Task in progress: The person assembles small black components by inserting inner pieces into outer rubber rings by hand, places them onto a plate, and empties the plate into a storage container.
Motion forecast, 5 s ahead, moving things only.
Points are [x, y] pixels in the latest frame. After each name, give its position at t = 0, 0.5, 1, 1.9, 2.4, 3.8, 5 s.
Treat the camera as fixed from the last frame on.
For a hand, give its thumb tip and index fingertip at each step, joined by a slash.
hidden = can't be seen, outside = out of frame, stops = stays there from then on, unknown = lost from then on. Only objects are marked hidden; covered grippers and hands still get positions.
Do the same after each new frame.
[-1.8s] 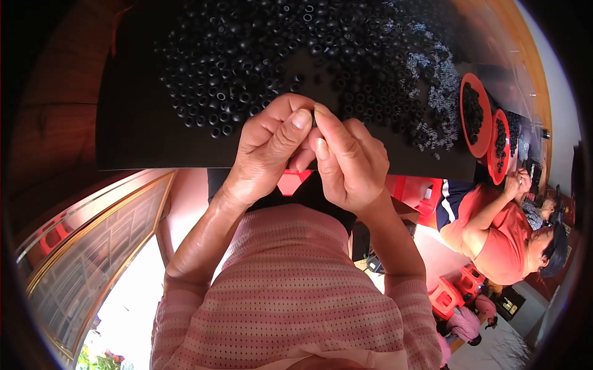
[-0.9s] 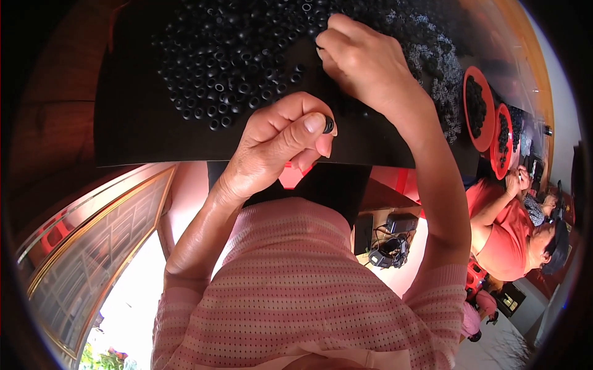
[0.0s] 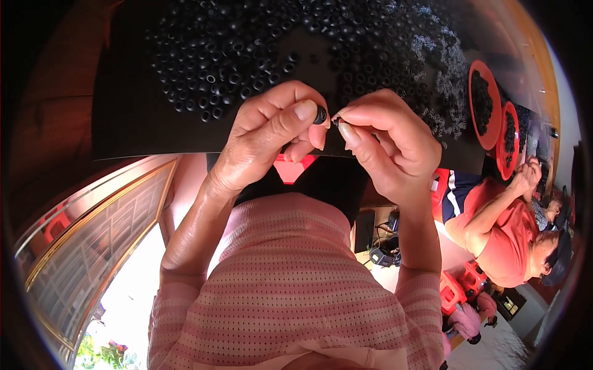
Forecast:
black rubber ring: [320, 116] [320, 118] [321, 120] [322, 119] [323, 123] [322, 149] [321, 142]
right hand: [346, 125]/[345, 117] [342, 124]/[341, 116] [332, 128]/[336, 111] [330, 129]/[338, 113] [332, 132]/[337, 122] [316, 165]/[322, 141] [314, 155]/[335, 143]

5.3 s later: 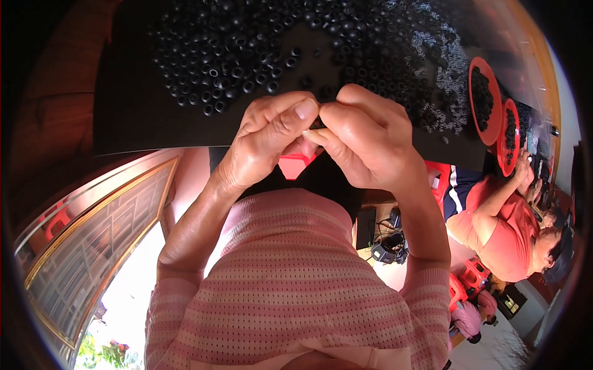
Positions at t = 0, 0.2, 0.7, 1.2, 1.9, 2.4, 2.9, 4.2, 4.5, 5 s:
black rubber ring: [318, 122] [322, 121] [329, 110] [330, 117] hidden hidden hidden hidden hidden hidden
black rubber ring: hidden hidden hidden hidden hidden hidden hidden [340, 66] [346, 91] [320, 106]
left hand: [310, 97]/[304, 136] [307, 96]/[308, 126] [314, 99]/[328, 110] [322, 105]/[327, 129] [323, 114]/[335, 129] [329, 118]/[333, 134] [343, 131]/[339, 139] [343, 133]/[338, 136] [325, 101]/[338, 117] [306, 99]/[327, 107]
right hand: [312, 136]/[331, 125] [319, 131]/[336, 122] [321, 121]/[340, 91] [324, 128]/[347, 114] [482, 107]/[488, 101] [451, 89]/[455, 77] [357, 47]/[353, 34] [351, 72]/[347, 56] [342, 101]/[346, 80] [328, 117]/[325, 93]

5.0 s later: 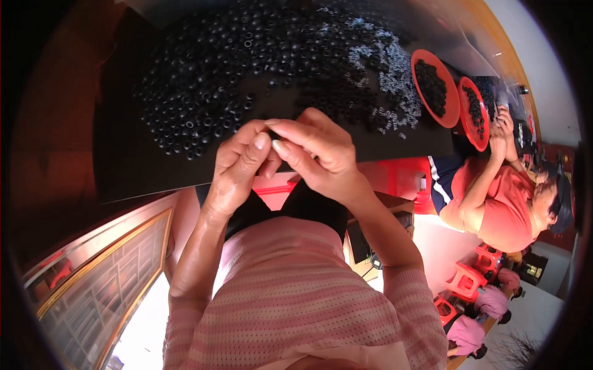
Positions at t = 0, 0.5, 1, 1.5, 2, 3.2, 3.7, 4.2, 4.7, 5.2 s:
black rubber ring: [273, 135] [279, 146] [283, 150] [282, 149] [283, 148] [264, 132] [274, 144] [266, 132] [259, 127] [262, 126]
left hand: [260, 132]/[281, 134] [274, 140]/[281, 151] [280, 147]/[284, 156] [279, 146]/[283, 154] [280, 145]/[285, 154] [251, 124]/[273, 131] [262, 134]/[276, 147] [253, 121]/[272, 134] [247, 117]/[267, 132] [249, 116]/[266, 130]
right hand: [282, 142]/[273, 124] [369, 79]/[365, 72] [380, 75]/[373, 67] [382, 74]/[377, 68] [384, 75]/[378, 67] [278, 138]/[262, 118] [292, 93]/[284, 84] [275, 92]/[273, 84] [270, 92]/[270, 77] [290, 112]/[286, 108]

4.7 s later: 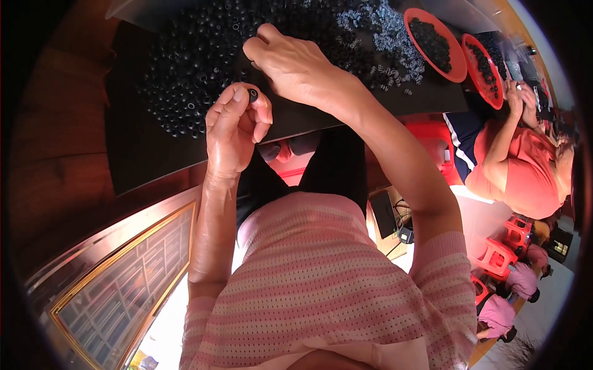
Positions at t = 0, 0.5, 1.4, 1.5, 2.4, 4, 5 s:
black rubber ring: [252, 95] [255, 95] [263, 94] [264, 95] [267, 92] [270, 116] [262, 98]
small black inner piece: hidden [276, 80] [261, 85] [262, 87] [268, 88] hidden hidden
left hand: [239, 88]/[260, 99] [241, 88]/[260, 98] [248, 87]/[269, 97] [249, 87]/[269, 99] [251, 85]/[274, 102] [251, 99]/[268, 129] [253, 99]/[267, 100]
right hand: [264, 68]/[261, 54] [279, 77]/[275, 74] [266, 83]/[262, 85] [269, 86]/[266, 86] [277, 90]/[273, 89] [272, 125]/[267, 107] [269, 108]/[265, 87]

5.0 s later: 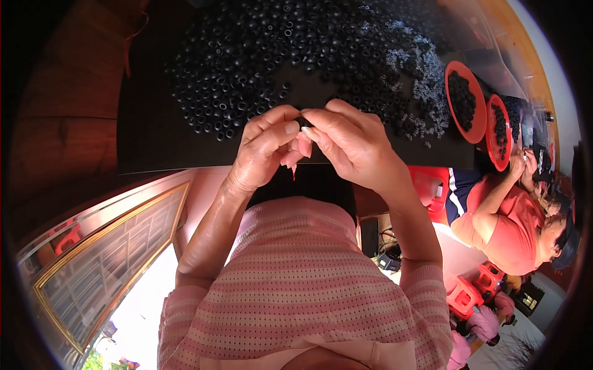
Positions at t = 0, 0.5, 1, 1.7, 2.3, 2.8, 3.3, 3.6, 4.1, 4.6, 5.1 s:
black rubber ring: [303, 123] [308, 131] [398, 107] hidden hidden hidden hidden hidden hidden hidden hidden
black rubber ring: hidden hidden hidden hidden [407, 91] [373, 101] [314, 123] [309, 126] [314, 127] [311, 122] [310, 123]
left hand: [293, 120]/[306, 125] [299, 122]/[313, 145] [296, 123]/[321, 125] [317, 136]/[329, 140] [312, 130]/[327, 138] [310, 119]/[323, 118] [301, 120]/[322, 115] [299, 124]/[317, 126] [303, 116]/[320, 116] [296, 111]/[318, 115] [298, 113]/[315, 122]
right hand: [308, 135]/[311, 115] [309, 140]/[310, 110] [390, 111]/[401, 97] [417, 100]/[412, 91] [408, 95]/[410, 87] [325, 137]/[321, 117] [331, 139]/[327, 121] [421, 89]/[420, 82] [323, 141]/[318, 117] [325, 145]/[321, 124] [391, 85]/[390, 73]

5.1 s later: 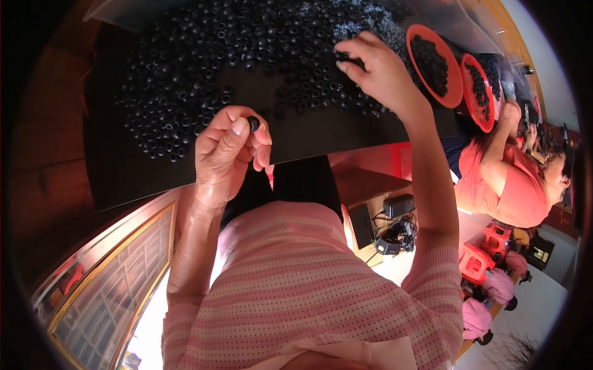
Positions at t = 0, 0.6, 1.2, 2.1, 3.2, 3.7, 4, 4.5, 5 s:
small metal spring: hidden hidden [344, 54] [248, 120] hidden hidden hidden hidden hidden
left hand: [235, 117]/[258, 122] [237, 118]/[259, 121] [238, 121]/[263, 123] [228, 118]/[255, 110] [244, 118]/[268, 127] [245, 118]/[267, 128] [246, 120]/[269, 129] [245, 119]/[269, 128] [242, 117]/[266, 125]
right hand: [345, 63]/[341, 50] [350, 54]/[348, 51] [348, 62]/[344, 52] [259, 123]/[249, 111] [233, 54]/[235, 46] [233, 55]/[233, 54] [240, 55]/[239, 55] [220, 65]/[218, 59] [260, 78]/[252, 73]

